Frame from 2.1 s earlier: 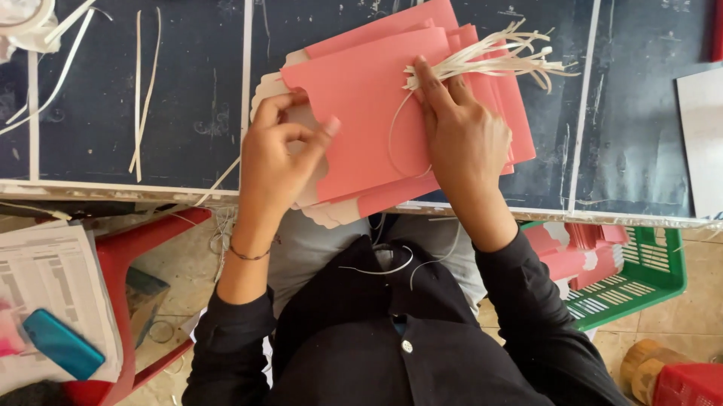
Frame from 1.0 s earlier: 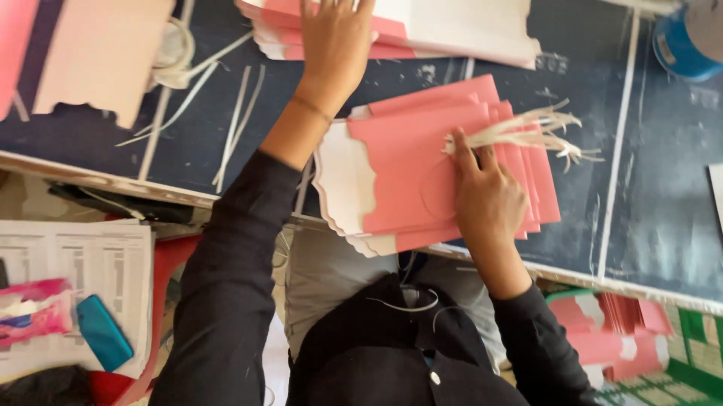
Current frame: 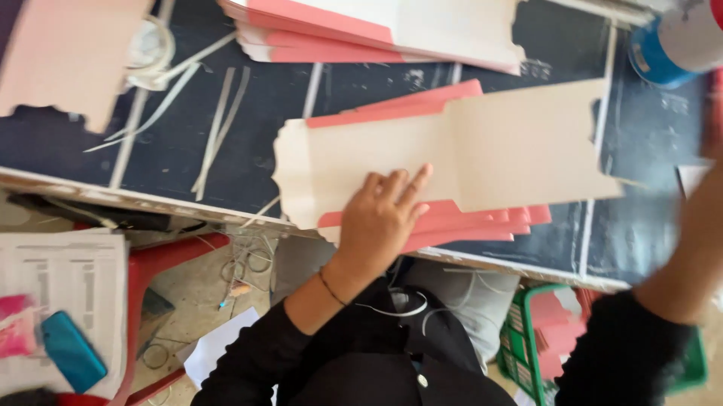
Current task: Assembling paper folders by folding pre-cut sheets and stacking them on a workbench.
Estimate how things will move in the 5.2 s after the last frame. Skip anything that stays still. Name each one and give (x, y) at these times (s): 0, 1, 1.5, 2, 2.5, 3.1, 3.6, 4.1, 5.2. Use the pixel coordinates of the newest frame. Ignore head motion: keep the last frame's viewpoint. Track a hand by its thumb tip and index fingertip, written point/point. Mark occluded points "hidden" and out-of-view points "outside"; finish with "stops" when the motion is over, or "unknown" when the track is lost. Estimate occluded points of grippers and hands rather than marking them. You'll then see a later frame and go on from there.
pink and white folder sheet: (446, 156) (443, 161) (443, 153) (469, 146) (403, 166) (395, 166) (397, 173) (395, 166) hidden
pink and white folder sheet: (390, 17) hidden hidden hidden hidden hidden hidden hidden (444, 167)
bunch of white paper strips: hidden (534, 182) (661, 154) (661, 126) (507, 126) (502, 134) (498, 139) (499, 134) (542, 116)
left hand: (424, 205)/(426, 170) (425, 204)/(427, 170) (387, 210)/(414, 167) (410, 212)/(398, 143) (348, 156)/(360, 161) (370, 184)/(353, 196) (375, 159)/(353, 113) unknown
right hand: (661, 130)/(657, 117) (495, 238)/(477, 209) (643, 169)/(638, 178) (632, 164)/(637, 165) (455, 156)/(447, 130) (448, 161)/(445, 135) (448, 170)/(442, 140) (446, 164)/(443, 136) (460, 145)/(458, 122)

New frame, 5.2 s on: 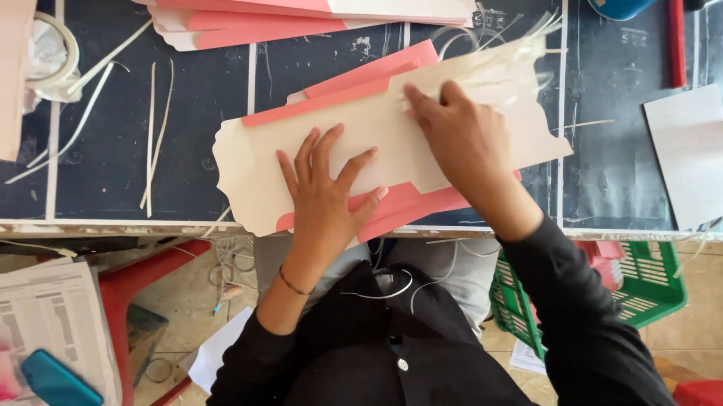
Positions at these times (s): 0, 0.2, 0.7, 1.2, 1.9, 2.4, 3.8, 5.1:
pink and white folder sheet: (390, 138) (393, 133) (395, 134) (406, 130) (424, 114) (347, 147) (350, 148) (364, 149)
pink and white folder sheet: (328, 6) (328, 6) hidden hidden hidden hidden hidden (276, 40)
bunch of white paper strips: (497, 65) (504, 40) (481, 160) (633, 79) (528, 79) (446, 79) (438, 83) (445, 79)
left hand: (384, 186)/(373, 153) (383, 187)/(373, 152) (385, 184)/(372, 151) (354, 194)/(368, 146) (385, 185)/(352, 118) (283, 147)/(293, 150) (325, 152)/(302, 109) (292, 58)/(291, 46)
right hand: (417, 110)/(412, 85) (432, 74)/(424, 51) (459, 206)/(441, 183) (636, 140)/(613, 114) (485, 85)/(476, 70) (400, 125)/(388, 99) (401, 138)/(388, 108) (407, 146)/(389, 110)

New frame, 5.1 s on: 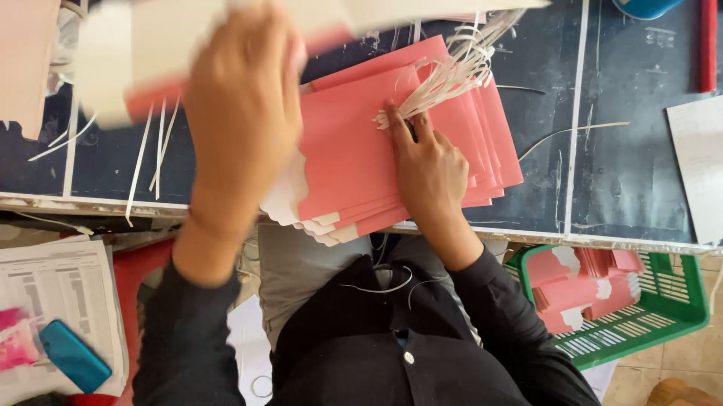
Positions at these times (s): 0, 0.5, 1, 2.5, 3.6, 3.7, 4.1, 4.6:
pink and white folder sheet: (282, 28) (396, 122) (389, 128) (397, 121) (441, 114) (443, 106) (447, 119) (443, 111)
bunch of white paper strips: (452, 73) outside (491, 37) (613, 86) hidden hidden (661, 177) (644, 251)
small metal cutter knife: (411, 129) hidden hidden (625, 119) hidden hidden (704, 202) (621, 259)
left hand: (291, 44)/(290, 32) (370, 182)/(370, 181) (378, 179)/(379, 147) (345, 189)/(323, 114) (387, 186)/(372, 107) (383, 188)/(375, 107) (394, 185)/(376, 110) (400, 174)/(383, 102)
right hand: (411, 140)/(393, 103) (680, 19)/outside (413, 72)/(411, 49) (653, 80)/(630, 66) (542, 72)/(540, 45) (589, 75)/(588, 46) (717, 194)/(700, 170) (626, 266)/(615, 283)

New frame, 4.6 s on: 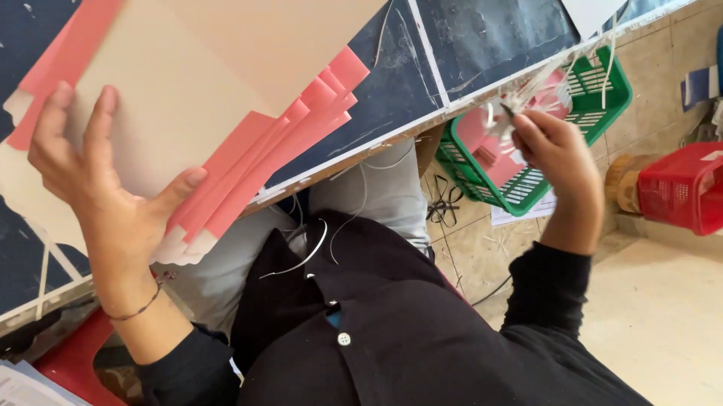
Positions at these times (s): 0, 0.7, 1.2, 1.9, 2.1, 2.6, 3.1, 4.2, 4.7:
pink and white folder sheet: (203, 62) (219, 87) (221, 87) (205, 81) (206, 72) (198, 71) (209, 72) (207, 70) (203, 77)
bunch of white paper strips: (525, 96) (431, 152) hidden hidden hidden hidden hidden hidden hidden
small metal cutter knife: (508, 115) (452, 139) (451, 140) (447, 142) (410, 87) (522, 186) (497, 121) hidden (292, 18)
left hand: (205, 167)/(111, 94) (223, 175)/(138, 104) (222, 172)/(136, 103) (210, 185)/(119, 111) (207, 187)/(116, 112) (202, 183)/(114, 115) stops
right hand: (515, 121)/(512, 142) (436, 138)/(457, 143) (387, 172)/(392, 156) (414, 150)/(472, 161) (393, 69)/(456, 123) (577, 161)/(586, 165) (467, 129)/(443, 122) (427, 176)/(442, 132) (268, 20)/outside

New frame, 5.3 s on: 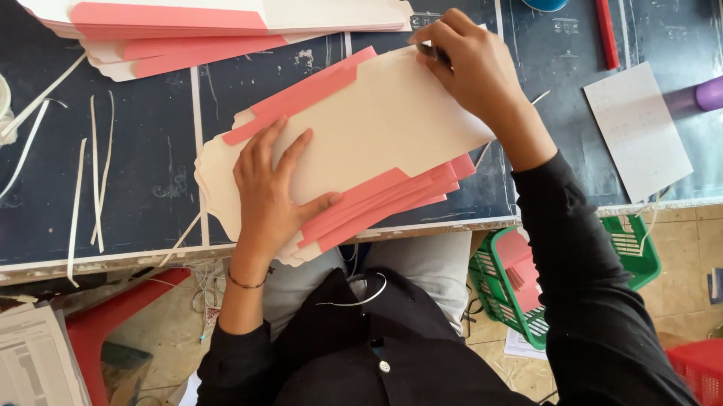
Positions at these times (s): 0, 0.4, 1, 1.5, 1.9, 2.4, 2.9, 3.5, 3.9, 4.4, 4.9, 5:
pink and white folder sheet: (373, 124) (378, 122) (383, 122) (305, 154) (306, 163) (305, 163) (317, 145) (336, 148) (296, 159) (300, 156) stops
small metal cutter knife: (432, 52) (409, 61) (525, 146) (367, 125) (359, 131) (368, 130) (395, 169) (462, 129) (364, 136) (362, 138) (358, 145) (357, 145)
left hand: (342, 192)/(309, 133) (342, 193)/(310, 134) (343, 193)/(315, 132) (309, 175)/(307, 151) (254, 171)/(272, 192) (274, 185)/(274, 205) (285, 178)/(337, 142) (329, 195)/(333, 154) (240, 169)/(260, 175) (276, 183)/(269, 197) (282, 186)/(258, 193) (280, 188)/(267, 161)
right hand: (423, 52)/(422, 44) (428, 52)/(425, 43) (548, 86)/(538, 74) (369, 128)/(369, 92) (372, 140)/(369, 97) (374, 135)/(365, 99) (399, 159)/(390, 142) (446, 136)/(396, 106) (362, 127)/(368, 99) (369, 136)/(372, 101) (356, 140)/(368, 103) (353, 140)/(366, 101)

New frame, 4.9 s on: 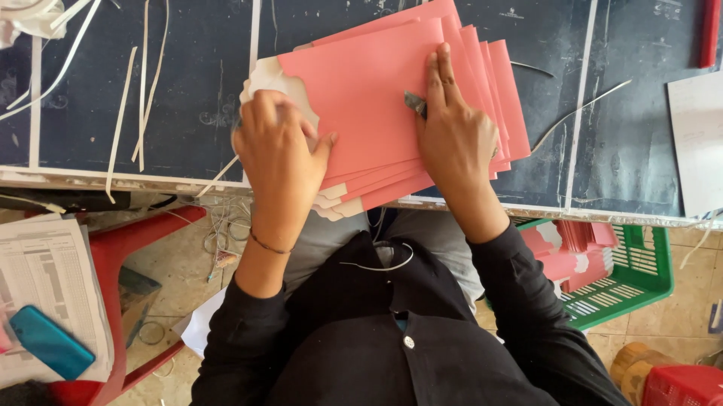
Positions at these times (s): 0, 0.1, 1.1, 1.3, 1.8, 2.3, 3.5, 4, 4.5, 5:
pink and white folder sheet: outside outside outside outside outside hidden (430, 93) (426, 95) (441, 87) (465, 79)
small metal cutter knife: (416, 104) (415, 103) (408, 96) (410, 85) (411, 85) (423, 86) (456, 86) (478, 178) (518, 163) (563, 146)
thin white paper strip: hidden hidden hidden hidden hidden hidden hidden (531, 110) (505, 88) (479, 65)
left hand: (332, 134)/(309, 135) (329, 135)/(326, 102) (407, 63)/(415, 18) (397, 66)/(407, 23) outside unknown
right hand: (415, 98)/(438, 57) (412, 98)/(436, 55) (410, 85)/(433, 56) (412, 79)/(433, 53) (402, 83)/(435, 51) (420, 92)/(432, 66) (465, 104)/(453, 75) (469, 181)/(459, 155) outside (603, 83)/(587, 78)

